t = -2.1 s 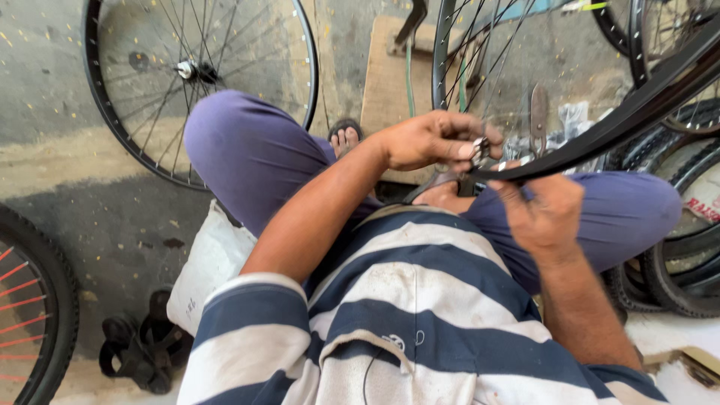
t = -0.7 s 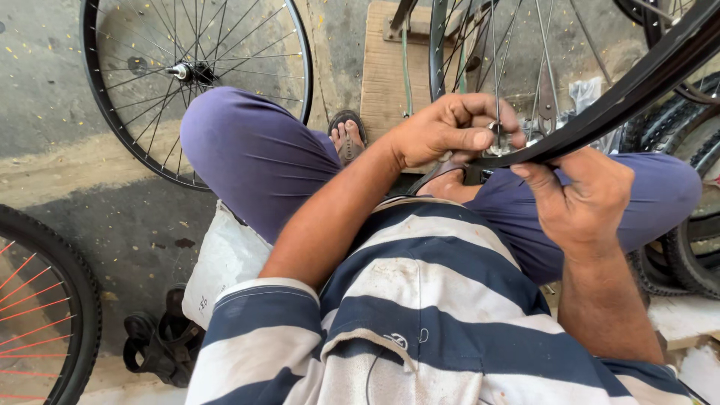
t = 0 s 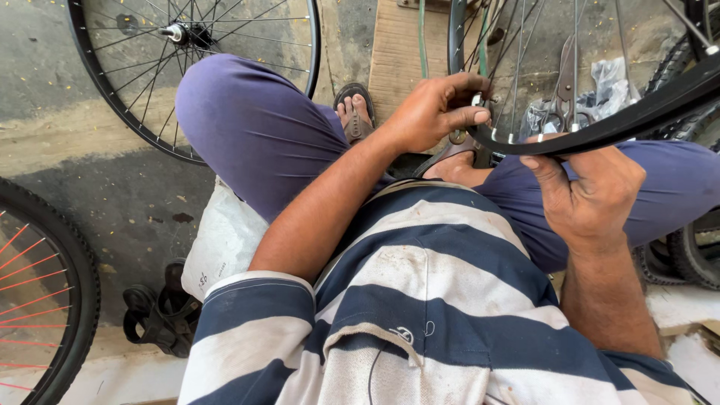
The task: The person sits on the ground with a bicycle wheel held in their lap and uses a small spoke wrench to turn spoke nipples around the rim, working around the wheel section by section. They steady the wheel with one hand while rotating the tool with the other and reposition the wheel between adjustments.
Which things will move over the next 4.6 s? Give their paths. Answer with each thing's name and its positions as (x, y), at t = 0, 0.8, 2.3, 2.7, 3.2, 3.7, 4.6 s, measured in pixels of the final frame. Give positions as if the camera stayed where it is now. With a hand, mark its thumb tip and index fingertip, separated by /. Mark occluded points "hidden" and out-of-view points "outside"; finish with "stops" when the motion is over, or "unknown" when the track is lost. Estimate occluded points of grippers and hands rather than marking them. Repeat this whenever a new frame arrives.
black-rimmed bicycle wheel: (574, 62) (563, 57) outside outside (606, 1) (602, 31) (585, 57)
small round metal spoke wrench: (478, 104) (498, 107) (481, 103) (525, 120) (483, 98) (497, 111) (491, 106)
left hand: (483, 116)/(487, 89) (503, 122)/(494, 110) (498, 112)/(472, 93) (502, 122)/(534, 101) (503, 112)/(489, 81) (501, 131)/(508, 107) (494, 117)/(495, 101)
right hand: (522, 151)/(538, 143) (547, 146)/(562, 139) (494, 147)/(499, 132) (558, 147)/(573, 124) (501, 149)/(507, 135) (520, 149)/(534, 131) (521, 153)/(534, 139)

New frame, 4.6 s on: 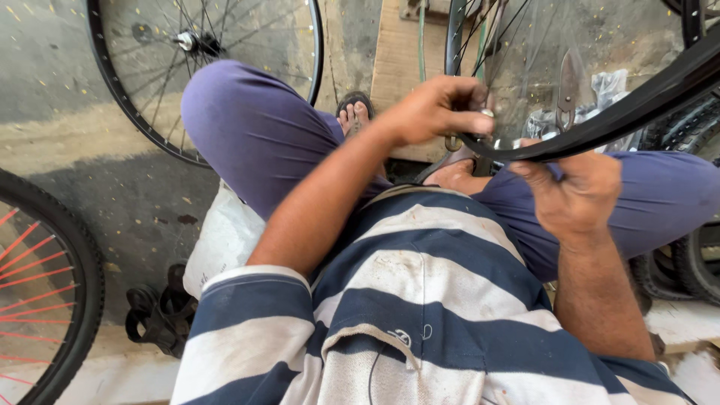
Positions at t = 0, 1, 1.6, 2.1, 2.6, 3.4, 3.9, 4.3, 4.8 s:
black-rimmed bicycle wheel: (574, 68) outside (592, 34) (567, 62) (576, 66) (577, 52) (571, 61) (571, 64) (581, 46)
small round metal spoke wrench: (486, 115) (480, 124) (493, 127) (488, 122) (483, 118) (472, 107) (480, 100) stops
left hand: (488, 125)/(490, 110) (482, 123)/(489, 112) (498, 129)/(508, 107) (482, 102)/(469, 75) (496, 134)/(500, 118) (483, 70)/(468, 79) (477, 70)/(475, 58) (484, 97)/(485, 73) (476, 86)/(466, 65)
right hand: (512, 160)/(526, 146) (516, 163)/(524, 143) (525, 157)/(539, 139) (480, 151)/(486, 138) (516, 156)/(528, 146) (482, 115)/(484, 93) (484, 99)/(485, 81) (483, 110)/(484, 95) (487, 99)/(483, 89)

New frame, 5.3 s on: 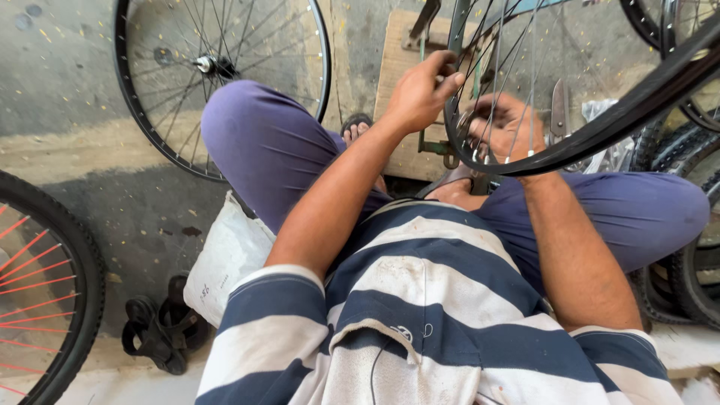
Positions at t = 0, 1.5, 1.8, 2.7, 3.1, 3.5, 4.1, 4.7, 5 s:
black-rimmed bicycle wheel: (568, 73) (544, 112) (540, 122) (562, 61) (540, 53) (586, 83) (559, 104) (555, 91) (553, 94)
small round metal spoke wrench: (470, 121) (489, 142) (486, 144) (480, 150) (464, 137) (477, 140) (492, 143) (499, 131) (484, 130)
left hand: (465, 74)/(456, 57) (485, 139)/(496, 133) (492, 128)/(470, 104) (465, 150)/(485, 136) (459, 139)/(464, 117) (528, 131)/(526, 104) (458, 175)/(461, 155) (469, 181)/(481, 160) (481, 85)/(475, 78)
right hand: (471, 123)/(470, 104) (510, 177)/(521, 165) (474, 165)/(478, 157) (507, 165)/(511, 144) (473, 133)/(475, 107) (479, 115)/(487, 91) (493, 131)/(487, 128) (500, 127)/(501, 115) (491, 134)/(487, 113)

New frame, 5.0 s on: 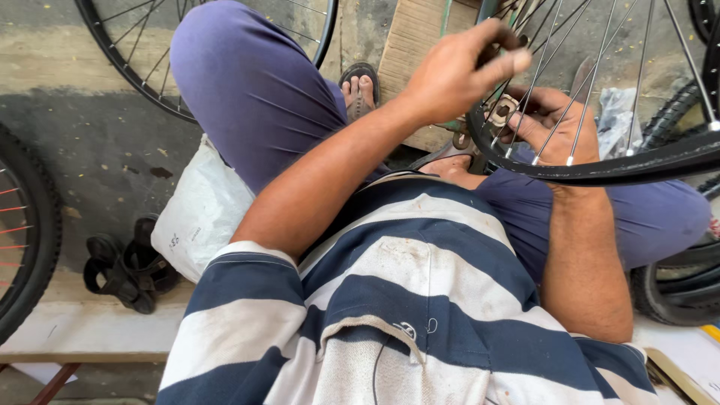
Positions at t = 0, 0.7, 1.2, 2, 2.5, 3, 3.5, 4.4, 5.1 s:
black-rimmed bicycle wheel: (596, 84) (600, 82) (622, 61) (615, 78) (611, 81) (612, 72) (647, 37) (617, 70) (611, 83)
small round metal spoke wrench: (504, 110) (495, 108) (498, 109) (503, 98) (491, 101) (495, 107) (499, 113) hidden (502, 79)
left hand: (517, 58)/(510, 47) (489, 126)/(508, 98) (501, 132)/(491, 96) (503, 61)/(500, 50) (504, 66)/(501, 53) (499, 92)/(493, 67) (517, 127)/(497, 108) (519, 125)/(508, 93) (503, 93)/(520, 67)
right hand: (512, 117)/(512, 91) (501, 140)/(526, 114) (488, 155)/(500, 145) (504, 102)/(516, 74) (487, 107)/(493, 78) (484, 139)/(495, 128) (503, 159)/(512, 151) (501, 161)/(510, 152) (528, 170)/(544, 166)

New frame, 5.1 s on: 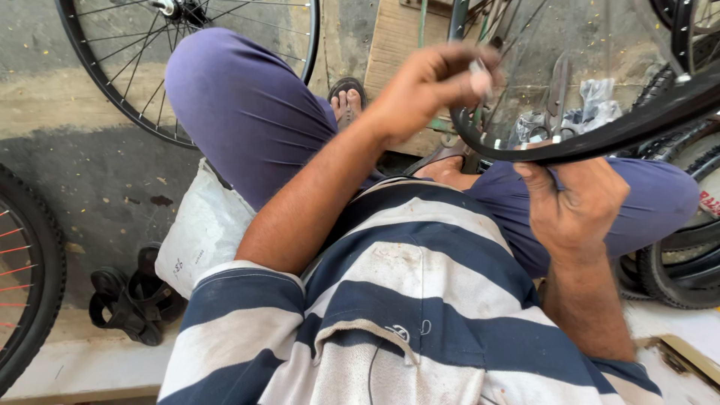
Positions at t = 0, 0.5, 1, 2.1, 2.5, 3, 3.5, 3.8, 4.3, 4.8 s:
black-rimmed bicycle wheel: (579, 68) (570, 69) (583, 62) (595, 42) (585, 64) (580, 66) (583, 61) (594, 37) (592, 44) (575, 69)
small round metal spoke wrench: (479, 77) (480, 116) (493, 120) (482, 121) (481, 98) (473, 106) (477, 106) (479, 109) (481, 113) (471, 102)
left hand: (482, 89)/(495, 64) (476, 128)/(500, 100) (502, 136)/(483, 114) (478, 67)/(465, 57) (482, 68)/(476, 59) (491, 70)/(485, 60) (493, 120)/(474, 91) (497, 121)/(482, 99) (480, 124)/(480, 104) (480, 113)/(488, 90)
right hand: (514, 158)/(528, 153) (535, 155)/(551, 146) (511, 156)/(520, 146) (489, 132)/(487, 101) (483, 107)/(487, 79) (468, 116)/(482, 94) (474, 146)/(487, 141) (485, 154)/(497, 144) (484, 150)/(494, 140) (507, 156)/(524, 149)

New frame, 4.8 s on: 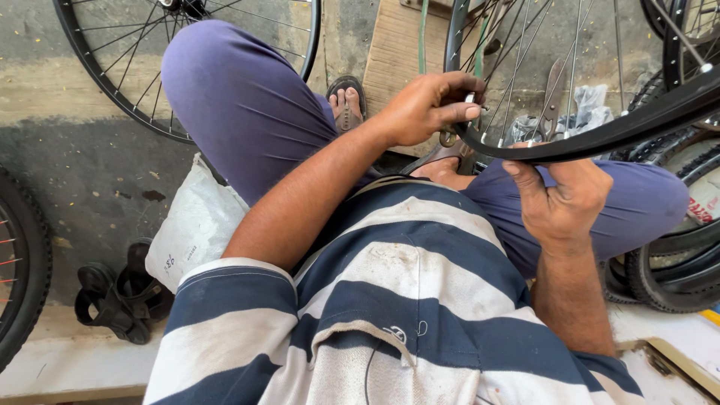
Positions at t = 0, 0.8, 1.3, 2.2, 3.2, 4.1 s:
black-rimmed bicycle wheel: (574, 70) (582, 57) (602, 43) (577, 69) (579, 72) (580, 78)
small round metal spoke wrench: (470, 102) (490, 114) (506, 123) (474, 101) (473, 102) (479, 103)
left hand: (478, 113)/(487, 91) (492, 111)/(476, 79) (505, 134)/(524, 113) (484, 73)/(480, 61) (471, 112)/(470, 89) (504, 69)/(497, 16)
right hand: (505, 155)/(522, 149) (481, 150)/(485, 143) (529, 166)/(535, 149) (475, 114)/(477, 87) (492, 111)/(496, 93) (488, 102)/(482, 89)

